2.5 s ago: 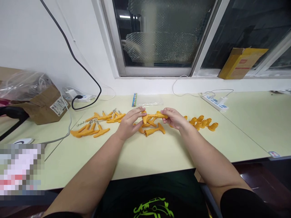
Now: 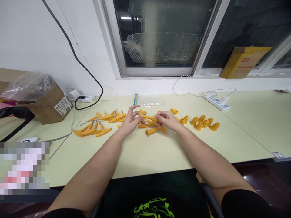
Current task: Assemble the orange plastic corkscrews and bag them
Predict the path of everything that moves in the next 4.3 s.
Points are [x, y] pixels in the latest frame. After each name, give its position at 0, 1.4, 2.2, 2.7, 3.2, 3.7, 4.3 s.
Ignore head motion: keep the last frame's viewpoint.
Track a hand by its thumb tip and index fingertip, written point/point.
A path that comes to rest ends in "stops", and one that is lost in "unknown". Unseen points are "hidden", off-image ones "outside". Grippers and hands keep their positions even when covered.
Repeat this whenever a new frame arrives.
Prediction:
orange T-handle corkscrew: [143, 116] [140, 107] [143, 119] [138, 113] [140, 108] [148, 114] [162, 110]
orange plastic corkscrew sleeve: [157, 118] [143, 123] [158, 119] [157, 115] [148, 119] [144, 126] [142, 113]
left hand: [143, 115]/[140, 108] [148, 115]/[143, 114] [138, 119]/[142, 113] [136, 112]/[135, 119] [138, 108]/[141, 118] [147, 115]/[149, 121] [144, 117]/[142, 112]
right hand: [155, 117]/[155, 118] [147, 125]/[147, 118] [157, 116]/[156, 121] [157, 120]/[157, 116] [148, 122]/[153, 121] [150, 118]/[150, 116] [156, 116]/[158, 111]

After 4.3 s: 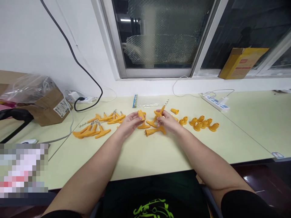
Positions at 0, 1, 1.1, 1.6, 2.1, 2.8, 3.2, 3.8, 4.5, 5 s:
orange T-handle corkscrew: [161, 111] [143, 113] [141, 112] [133, 122] [127, 117] [122, 117] stops
orange plastic corkscrew sleeve: [141, 114] [149, 120] [154, 118] [183, 108] [183, 115] stops
orange T-handle corkscrew: [144, 126] [144, 126] [144, 126] [144, 126] [144, 126] [137, 113] [144, 117] [145, 123] [131, 113] [147, 115]
orange plastic corkscrew sleeve: [143, 116] [143, 116] [143, 116] [143, 116] [143, 116] [141, 105] [156, 112] [158, 119] [149, 124] [148, 121]
left hand: [143, 118]/[141, 113] [148, 123]/[144, 119] [145, 121]/[141, 118] [137, 125]/[134, 124] [131, 121]/[133, 118] [138, 114]/[137, 113] [140, 115]/[143, 114] [148, 126]/[148, 119] [131, 112]/[129, 112] [146, 122]/[147, 115]
right hand: [156, 117]/[157, 112] [151, 127]/[150, 119] [155, 122]/[154, 115] [181, 110]/[184, 108] [183, 113]/[184, 111] [171, 108]/[170, 107] [159, 113]/[158, 107] [156, 113]/[158, 118] [149, 127]/[147, 123] [149, 124]/[147, 113]

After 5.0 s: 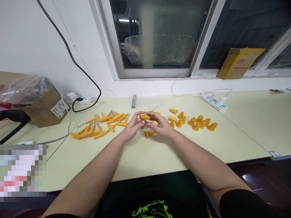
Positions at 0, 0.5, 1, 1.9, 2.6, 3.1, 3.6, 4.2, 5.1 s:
orange T-handle corkscrew: [145, 116] [182, 100] [187, 108] [173, 105] [149, 121] [135, 116] [131, 119] [128, 121] hidden
orange plastic corkscrew sleeve: [146, 122] [141, 123] [137, 124] [143, 116] [154, 114] [196, 102] [196, 101] [188, 116] [188, 117]
orange T-handle corkscrew: [151, 123] [151, 123] [151, 123] [151, 123] [151, 123] [151, 123] [151, 123] [151, 123] [133, 115]
orange plastic corkscrew sleeve: [157, 115] [157, 115] [157, 115] [157, 115] [157, 115] [157, 115] [157, 115] [156, 116] [141, 111]
left hand: [144, 122]/[145, 115] [142, 126]/[145, 122] [139, 126]/[139, 124] [143, 120]/[140, 116] [146, 122]/[147, 116] [132, 118]/[134, 117] [128, 121]/[130, 121] [145, 125]/[152, 119] [135, 116]/[133, 116]
right hand: [148, 125]/[145, 113] [180, 102]/[179, 99] [184, 110]/[187, 109] [175, 106]/[174, 102] [151, 117]/[149, 117] [189, 104]/[192, 102] [191, 105]/[192, 109] [189, 112]/[191, 112] [157, 118]/[155, 118]

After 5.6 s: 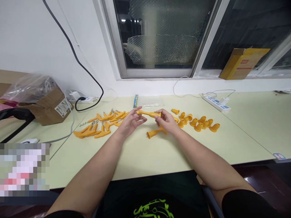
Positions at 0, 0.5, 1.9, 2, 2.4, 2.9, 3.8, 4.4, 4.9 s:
orange T-handle corkscrew: [142, 113] [147, 123] [134, 120] stops
orange plastic corkscrew sleeve: [156, 114] [160, 120] [173, 116] [174, 116] [174, 116] [174, 116] [174, 116] [174, 116] hidden
orange T-handle corkscrew: [162, 130] [162, 130] [162, 130] [162, 130] [155, 125] [148, 121] [142, 121] [143, 119] [134, 114]
orange plastic corkscrew sleeve: [151, 134] [151, 134] [151, 134] [151, 134] [151, 134] [161, 119] [157, 121] [159, 118] [163, 115]
left hand: [140, 115]/[142, 108] [146, 122]/[151, 118] [122, 112]/[123, 112] [119, 112]/[121, 112] [121, 117]/[121, 116] [141, 123]/[144, 115] [139, 116]/[137, 126] [143, 121]/[143, 121] [131, 111]/[132, 116]
right hand: [155, 117]/[155, 115] [157, 116]/[162, 120] [166, 116]/[164, 114] [160, 124]/[157, 122] [152, 138]/[146, 134] [157, 112]/[163, 115] [152, 120]/[158, 121] [155, 115]/[160, 116] [160, 116]/[160, 112]

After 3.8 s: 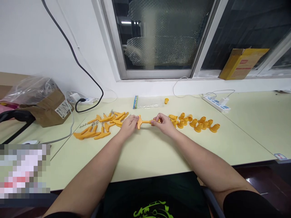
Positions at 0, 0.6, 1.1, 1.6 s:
orange T-handle corkscrew: [141, 122] [143, 120] [134, 115] [116, 113]
orange plastic corkscrew sleeve: [156, 122] [159, 119] [162, 115] [167, 117]
left hand: [138, 117]/[137, 127] [143, 122]/[142, 122] [131, 112]/[132, 117] [118, 110]/[113, 111]
right hand: [151, 121]/[158, 122] [154, 116]/[160, 117] [160, 117]/[159, 113] [167, 117]/[166, 113]

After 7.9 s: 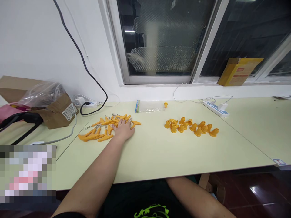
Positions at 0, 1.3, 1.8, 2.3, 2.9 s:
orange T-handle corkscrew: [135, 124] [135, 123] [131, 117] [124, 107] [151, 128]

